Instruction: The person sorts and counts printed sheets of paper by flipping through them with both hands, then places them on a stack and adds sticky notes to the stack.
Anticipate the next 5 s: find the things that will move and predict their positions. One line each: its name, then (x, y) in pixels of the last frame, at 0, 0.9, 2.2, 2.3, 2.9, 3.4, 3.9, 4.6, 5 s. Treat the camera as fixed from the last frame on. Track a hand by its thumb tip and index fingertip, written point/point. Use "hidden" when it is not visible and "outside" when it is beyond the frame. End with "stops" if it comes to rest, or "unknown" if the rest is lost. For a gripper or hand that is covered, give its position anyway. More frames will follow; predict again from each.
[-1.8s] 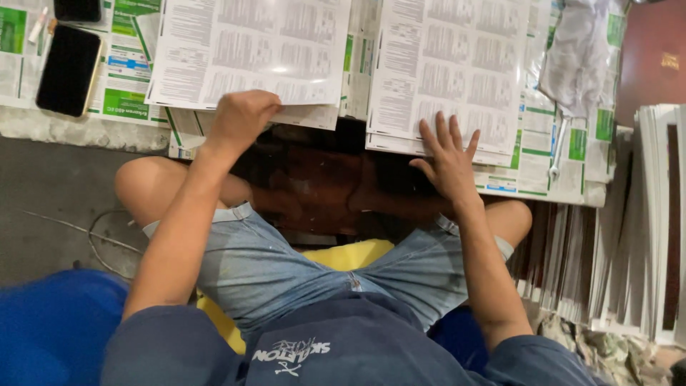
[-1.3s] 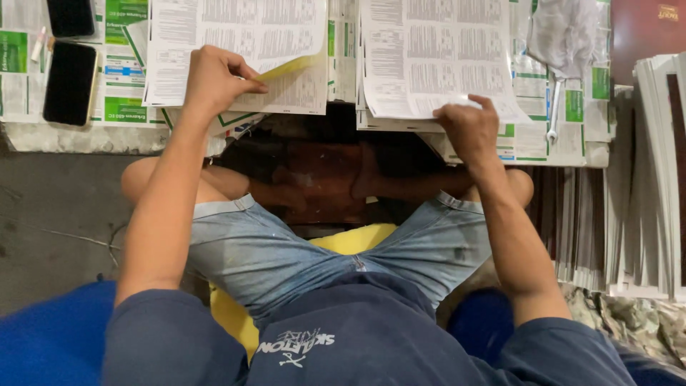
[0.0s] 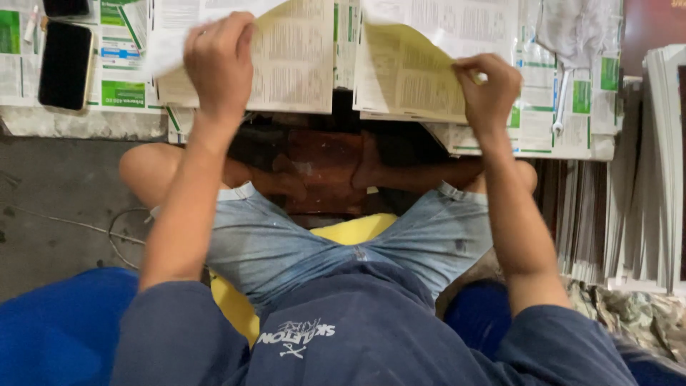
printed paper sheet: (214, 27) outside hidden hidden hidden hidden hidden hidden hidden
printed paper sheet: (445, 32) (443, 23) outside hidden hidden hidden hidden hidden hidden
printed paper sheet: hidden (239, 59) (258, 28) (255, 24) (237, 51) (203, 36) (236, 31) outside hidden
printed paper sheet: hidden hidden (452, 43) (452, 43) (442, 72) (465, 62) (443, 59) (438, 22) (435, 3)
left hand: (251, 38)/(259, 37) (277, 5)/outside (291, 117)/(298, 103) (290, 112)/(293, 105) (268, 115)/(261, 109) (248, 64)/(243, 62) (279, 83)/(279, 72) outside (305, 62)/(297, 27)
right hand: (448, 78)/(449, 74) (413, 112)/(421, 79) (414, 0)/outside (408, 29)/outside (422, 123)/(420, 121) (448, 90)/(451, 87) (418, 112)/(419, 95) (399, 116)/(421, 80) (400, 73)/(424, 36)

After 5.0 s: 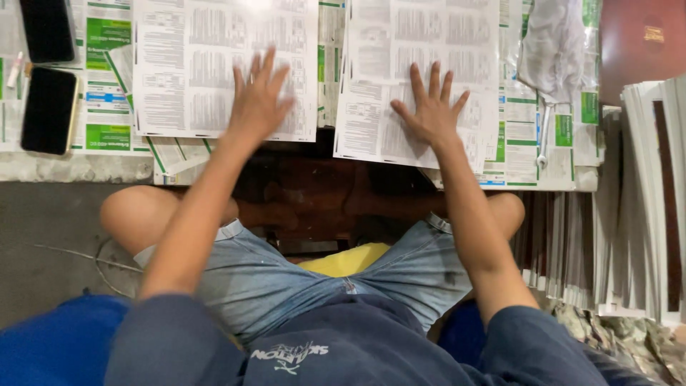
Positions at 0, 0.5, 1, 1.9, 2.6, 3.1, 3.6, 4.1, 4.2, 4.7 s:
printed paper sheet: (422, 43) (434, 15) hidden hidden hidden hidden hidden hidden hidden hidden
printed paper sheet: (225, 66) (236, 77) (232, 92) (221, 111) (223, 55) (220, 23) hidden hidden hidden hidden
printed paper sheet: hidden (426, 94) (424, 99) (440, 118) (429, 105) (428, 84) (440, 29) hidden hidden hidden
printed paper sheet: hidden hidden hidden hidden (224, 119) (224, 119) (231, 94) (240, 98) (240, 99) (232, 114)
printed paper sheet: hidden hidden hidden hidden hidden hidden (427, 115) (427, 115) (427, 115) (435, 147)
left hand: (295, 100)/(286, 65) (269, 148)/(275, 130) (256, 144)/(257, 142) (261, 146)/(260, 146) (262, 81)/(270, 69) (272, 51)/(271, 24) (281, 158)/(284, 137) (271, 142)/(276, 136) (270, 141)/(273, 138) (266, 144)/(265, 138)
right hand: (392, 105)/(415, 67) (400, 51)/(427, 12) (403, 178)/(399, 156) (425, 169)/(422, 162) (400, 179)/(422, 145) (405, 161)/(424, 123) (414, 80)/(434, 43) (403, 74)/(428, 30) (388, 122)/(410, 71) (401, 162)/(395, 141)

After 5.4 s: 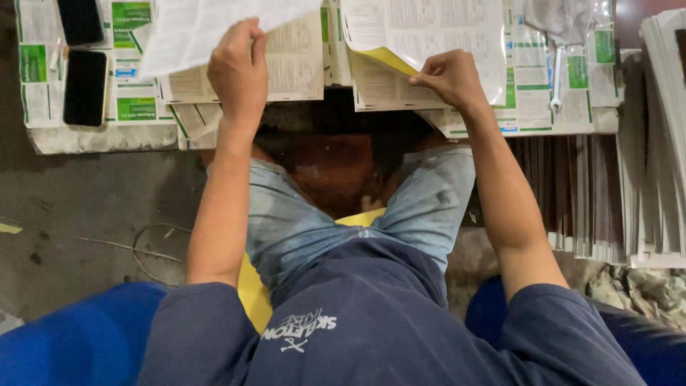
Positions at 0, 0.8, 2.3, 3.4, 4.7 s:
printed paper sheet: (225, 26) (244, 29) hidden hidden hidden
printed paper sheet: (427, 36) (440, 36) outside hidden hidden
printed paper sheet: hidden (240, 85) (240, 85) (240, 39) (220, 27)
printed paper sheet: hidden hidden (431, 55) (431, 22) (438, 31)
left hand: (265, 40)/(263, 37) (280, 61)/(279, 62) (297, 101)/(285, 72) (274, 94)/(277, 85) (259, 62)/(252, 53)
right hand: (411, 79)/(422, 77) (425, 97)/(421, 84) (406, 35)/(423, 0) (395, 104)/(402, 53) (405, 99)/(408, 95)

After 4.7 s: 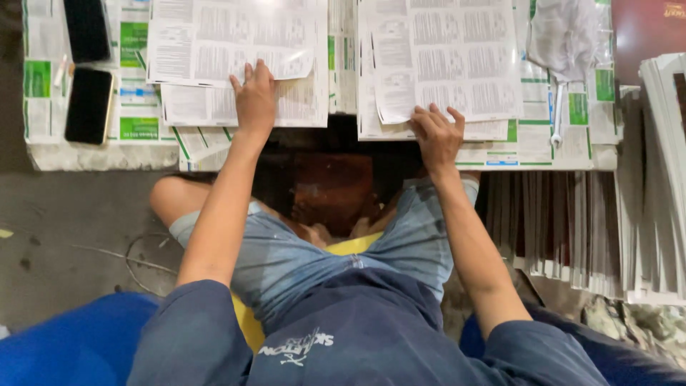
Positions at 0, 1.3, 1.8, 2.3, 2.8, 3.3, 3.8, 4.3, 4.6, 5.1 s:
printed paper sheet: (446, 58) (440, 11) outside hidden hidden hidden hidden hidden hidden hidden
printed paper sheet: (244, 105) (244, 105) (267, 44) (261, 38) (258, 52) (259, 27) outside hidden hidden hidden
printed paper sheet: hidden outside outside (436, 7) (466, 6) (447, 6) outside outside outside hidden
printed paper sheet: hidden hidden hidden hidden hidden (270, 44) (270, 44) (270, 44) (270, 44) (252, 17)
left hand: (270, 77)/(264, 67) (307, 113)/(296, 79) (291, 99)/(294, 88) (280, 57)/(281, 67) (283, 92)/(289, 86) (289, 49)/(289, 38) outside (318, 84)/(312, 59) (305, 108)/(306, 78) (301, 87)/(302, 84)
right hand: (411, 120)/(415, 116) (408, 59)/(426, 24) (409, 10)/outside (412, 124)/(416, 78) (457, 60)/(452, 61) (414, 118)/(430, 83) (411, 121)/(430, 81) (410, 78)/(429, 40) (402, 40)/(424, 2) (397, 51)/(422, 9)

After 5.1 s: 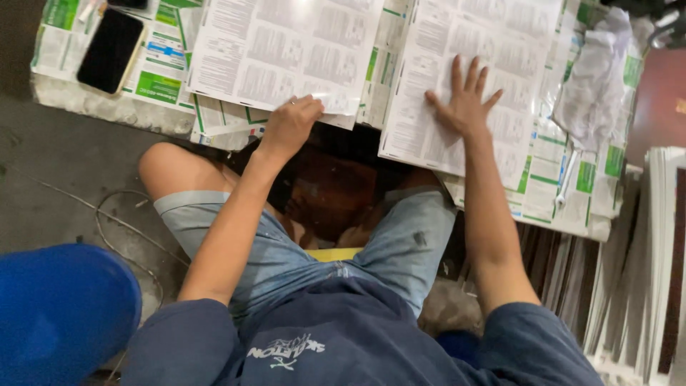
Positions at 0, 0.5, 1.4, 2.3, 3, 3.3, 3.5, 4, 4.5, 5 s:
printed paper sheet: (285, 51) (293, 90) (293, 95) (301, 22) outside hidden hidden hidden hidden hidden
printed paper sheet: (469, 84) (469, 131) (501, 125) (463, 104) (460, 91) (472, 64) (476, 40) hidden hidden hidden
printed paper sheet: hidden hidden hidden (302, 44) (302, 44) (302, 44) (302, 44) (292, 63) (264, 91) (248, 86)
printed paper sheet: hidden hidden hidden hidden hidden (478, 109) (478, 109) (478, 109) (452, 161) (470, 174)
left hand: (319, 114)/(320, 110) (324, 109)/(319, 104) (319, 93)/(313, 88) (320, 61)/(333, 52) (346, 27)/outside (338, 115)/(336, 87) (320, 135)/(324, 108) (307, 126)/(314, 117) (286, 116)/(283, 110) (276, 123)/(279, 123)
right hand: (425, 96)/(460, 58) (433, 171)/(437, 140) (485, 139)/(484, 138) (419, 166)/(438, 138) (419, 158)/(437, 129) (433, 111)/(452, 82) (439, 82)/(459, 52) (427, 96)/(457, 63) (420, 177)/(418, 148) (445, 166)/(445, 164)

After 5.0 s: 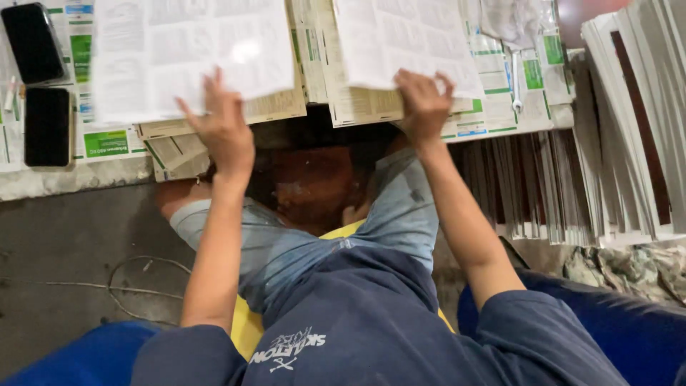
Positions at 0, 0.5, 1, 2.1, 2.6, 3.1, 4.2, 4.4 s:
printed paper sheet: (193, 54) (202, 42) outside hidden hidden hidden hidden hidden
printed paper sheet: (405, 45) (401, 47) (391, 14) outside hidden hidden hidden hidden
printed paper sheet: hidden (219, 87) (219, 87) (220, 39) (221, 30) (200, 65) (198, 75) (193, 46)
printed paper sheet: hidden hidden hidden outside outside (388, 52) (384, 60) (386, 44)
left hand: (235, 94)/(237, 95) (241, 82)/(243, 68) (231, 22)/(234, 11) (267, 112)/(268, 99) (267, 95)/(265, 91) (251, 114)/(240, 109) (245, 105)/(242, 99) (238, 75)/(235, 68)
right hand: (399, 82)/(398, 79) (390, 110)/(385, 89) (387, 108)/(378, 86) (369, 32)/(371, 3) (361, 30)/outside (371, 121)/(356, 92) (383, 120)/(371, 103) (375, 122)/(373, 100)

